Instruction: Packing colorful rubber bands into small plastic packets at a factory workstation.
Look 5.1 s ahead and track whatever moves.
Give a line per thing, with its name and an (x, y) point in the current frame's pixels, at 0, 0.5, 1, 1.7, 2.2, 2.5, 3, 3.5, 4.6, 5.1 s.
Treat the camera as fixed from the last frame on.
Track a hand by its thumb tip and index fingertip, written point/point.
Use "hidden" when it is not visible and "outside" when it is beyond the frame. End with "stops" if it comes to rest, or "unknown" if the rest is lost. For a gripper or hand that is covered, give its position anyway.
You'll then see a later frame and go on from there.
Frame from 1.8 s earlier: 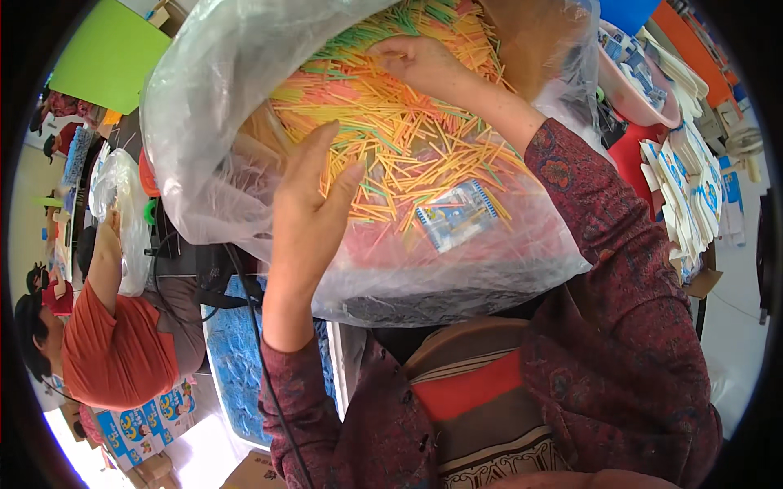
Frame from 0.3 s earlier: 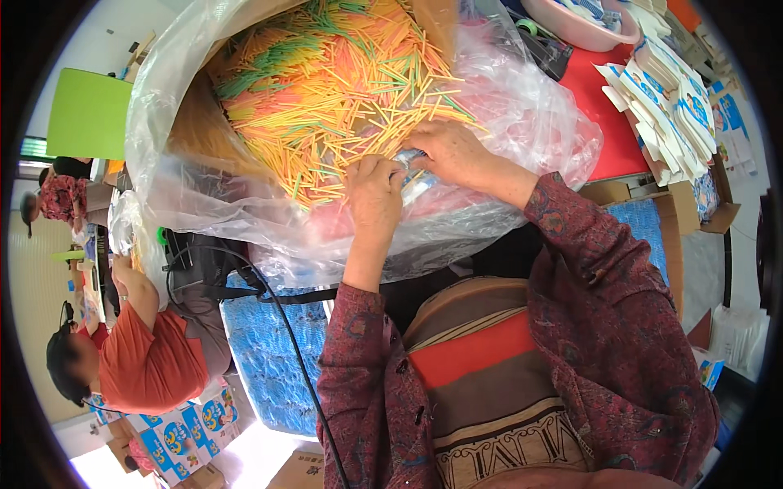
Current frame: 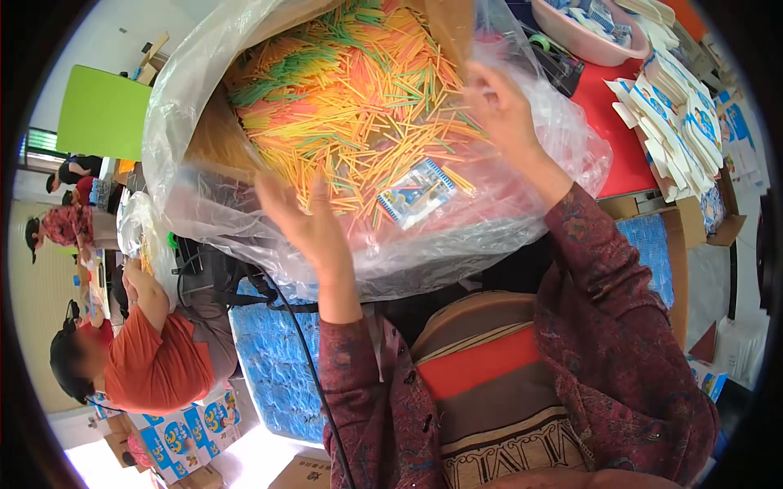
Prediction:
large clear plastic liner bag: (367, 147) (367, 147) (368, 150) (378, 173) (374, 175) (376, 166) (379, 150) (387, 159) (392, 171) (389, 160)
left hand: (313, 179)/(275, 170) (226, 134)/(231, 115) (288, 169)/(281, 157) (279, 185)/(278, 185) (280, 184)/(280, 183) (275, 189)/(278, 187) (271, 199)/(272, 199) (265, 216)/(270, 213) (264, 260)/(265, 240) (265, 206)/(250, 188)
right hand: (451, 99)/(454, 74) (367, 12)/(378, 2) (447, 52)/(432, 41) (446, 54)/(436, 45) (453, 63)/(449, 58) (453, 56)/(454, 52) (455, 49)/(444, 38) (486, 56)/(453, 37) (537, 89)/(532, 83) (469, 34)/(458, 18)

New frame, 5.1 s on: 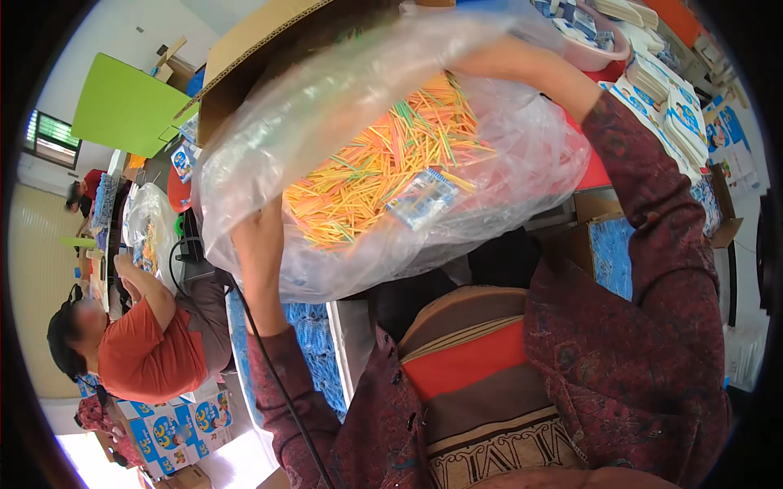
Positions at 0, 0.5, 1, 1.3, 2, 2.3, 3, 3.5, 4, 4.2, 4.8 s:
large clear plastic liner bag: (385, 156) (353, 139) (366, 146) (382, 142) (385, 188) stops
left hand: (273, 188)/(261, 173) (207, 109)/(178, 103) (169, 133)/(174, 119) (174, 127)/(181, 120) (248, 183)/(214, 180) (404, 202)/(395, 182) (412, 219)/(402, 211) (425, 218)/(410, 206) (424, 209)/(408, 195) (418, 209)/(406, 196) (413, 228)/(413, 208)
right hand: (456, 46)/(447, 32) outside outside outside (472, 55)/(465, 38) (443, 199)/(433, 184) (424, 197)/(417, 189) (454, 197)/(456, 184) (466, 190)/(471, 179) (466, 183)/(470, 174) (445, 184)/(448, 176)

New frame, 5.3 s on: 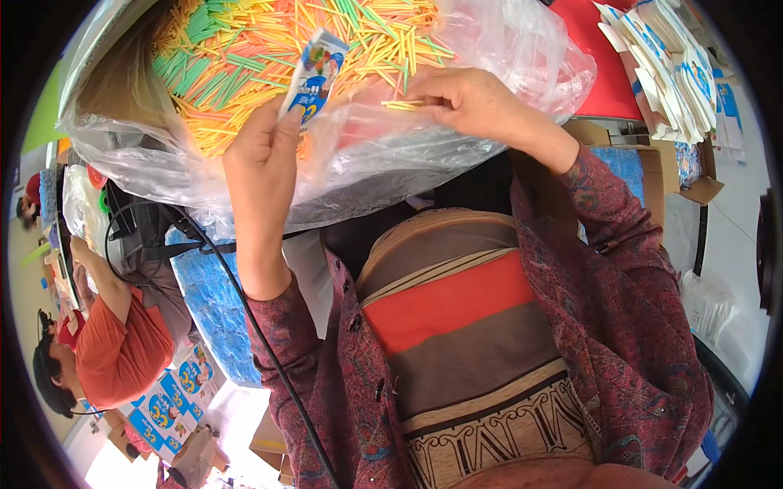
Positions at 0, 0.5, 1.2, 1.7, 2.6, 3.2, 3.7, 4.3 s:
large clear plastic liner bag: (318, 98) (317, 100) (331, 85) (322, 86) (316, 92) stops
stack of empty blue-and-white packets: (312, 81) (275, 61) (278, 58) (279, 66) (292, 67) (286, 71) (281, 78) (281, 78)
small blue-and-white packet: hidden hidden hidden hidden hidden hidden (376, 105) (390, 122)
left hand: (297, 118)/(297, 99) (257, 92)/(258, 70) (259, 91)/(262, 72) (266, 100)/(264, 79) (291, 77)/(280, 64) (274, 66)/(271, 62) (374, 108)/(359, 81) (372, 121)/(371, 117)
right hand: (420, 107)/(414, 98) (415, 73)/(405, 56) (399, 3)/outside (483, 163)/(463, 160) (448, 60)/(421, 30) (408, 62)/(388, 47) (395, 78)/(383, 69) (410, 105)/(422, 106)

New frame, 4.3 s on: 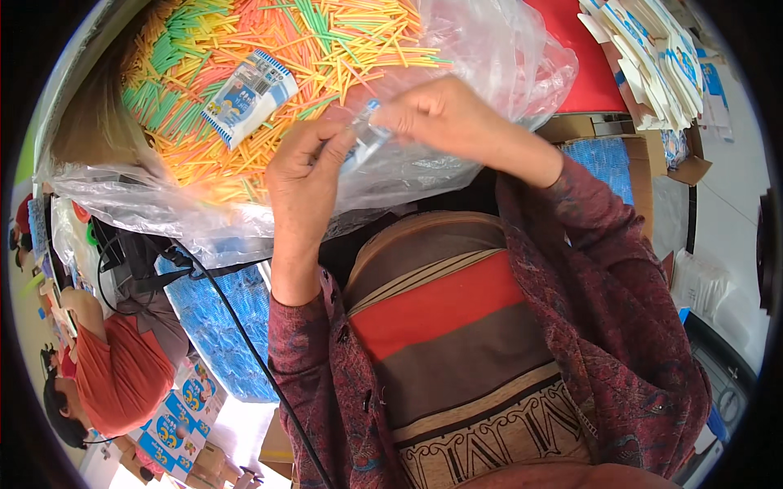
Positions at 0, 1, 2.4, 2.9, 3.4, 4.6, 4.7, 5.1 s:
small blue-and-white packet: (363, 137) (385, 149) (436, 141) (432, 138) (370, 107) (301, 68) (301, 66) (286, 78)
bunch of yellow-orange sticks: hidden hidden hidden (358, 37) outside (351, 11) (350, 12) (367, 11)
left hand: (345, 138)/(343, 134) (371, 145)/(365, 144) (420, 134)/(412, 132) (419, 133)/(409, 130) (359, 116)/(356, 116) (283, 58)/(301, 31) (283, 58)/(300, 31) (270, 63)/(291, 26)
right hand: (382, 118)/(396, 116) (391, 58)/(408, 48) (370, 69)/(371, 60) (363, 51)/(371, 39) (348, 6)/outside (325, 1)/(312, 2) (326, 6)/(313, 15) outside/(332, 1)

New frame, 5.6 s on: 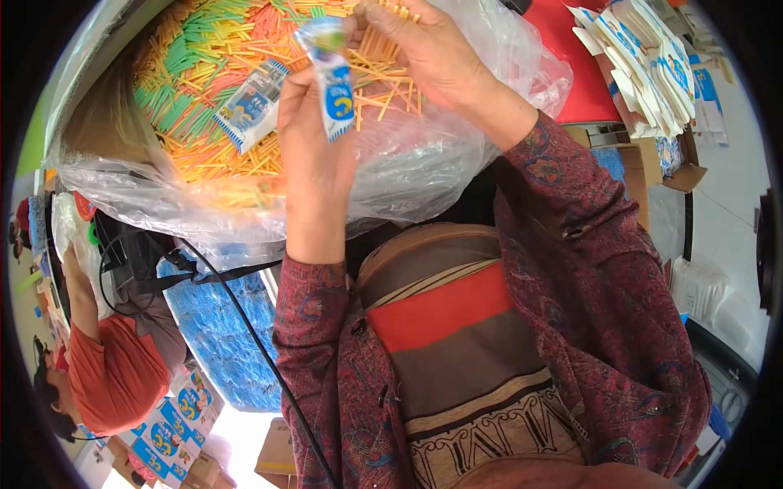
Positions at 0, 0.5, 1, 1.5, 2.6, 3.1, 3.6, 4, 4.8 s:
stack of empty blue-and-white packets: (256, 105) (256, 105) (256, 105) (256, 105) (256, 105) (256, 105) (256, 105) (256, 105) (269, 96)
small blue-and-white packet: (330, 76) (357, 107) (358, 105) (362, 106) (357, 89) (376, 72) (394, 76) outside outside
bunch of yellow-orange sticks: (383, 34) (391, 23) (388, 44) (376, 63) (357, 99) (371, 82) (383, 90) outside outside
left hand: (317, 74)/(322, 59) (346, 107)/(335, 106) (345, 105)/(334, 104) (351, 100)/(341, 98) (347, 94)/(334, 93) (355, 84)/(345, 75) (376, 96)/(370, 79) (293, 99)/(285, 82) (251, 96)/(239, 92)
right hand: (369, 0)/(350, 13) outside (398, 8)/(361, 24) (355, 50)/(343, 46) (382, 20)/(353, 25) (371, 56)/(362, 2) (390, 91)/(381, 78) outside (544, 1)/(547, 5)

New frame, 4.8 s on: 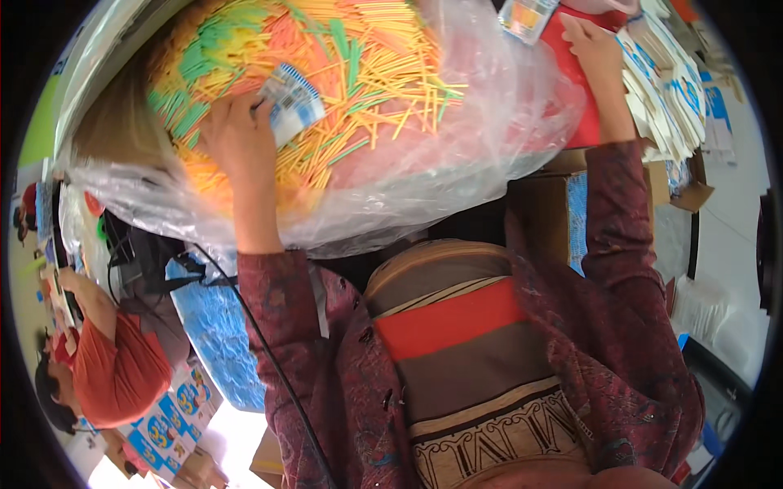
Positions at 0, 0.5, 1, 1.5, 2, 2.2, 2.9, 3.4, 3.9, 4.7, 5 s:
small blue-and-white packet: hidden (290, 84) (370, 110) (394, 136) (392, 138) (386, 130) (384, 119) (403, 119) (402, 123) (356, 105) (362, 105)
bunch of yellow and pink sticks: hidden hidden hidden hidden hidden hidden (428, 8) (442, 49) (404, 121) (358, 115) (365, 115)
left hand: (268, 105)/(256, 100) (269, 95)/(265, 92) (354, 109)/(346, 97) (378, 130)/(383, 127) (374, 132)/(371, 133) (371, 126)/(370, 126) (368, 123)/(362, 119) (382, 122)/(375, 118) (384, 117)/(377, 113) (352, 114)/(345, 95) (350, 115)/(347, 95)
right hand: (562, 22)/(564, 25) (392, 51)/(382, 42) (389, 96)/(384, 97) (396, 109)/(406, 113) (384, 35)/(393, 24) (388, 34)/(396, 25) outside/(392, 16) (423, 49)/(398, 46) (400, 69)/(376, 53) (426, 92)/(412, 84) (423, 112)/(414, 106)

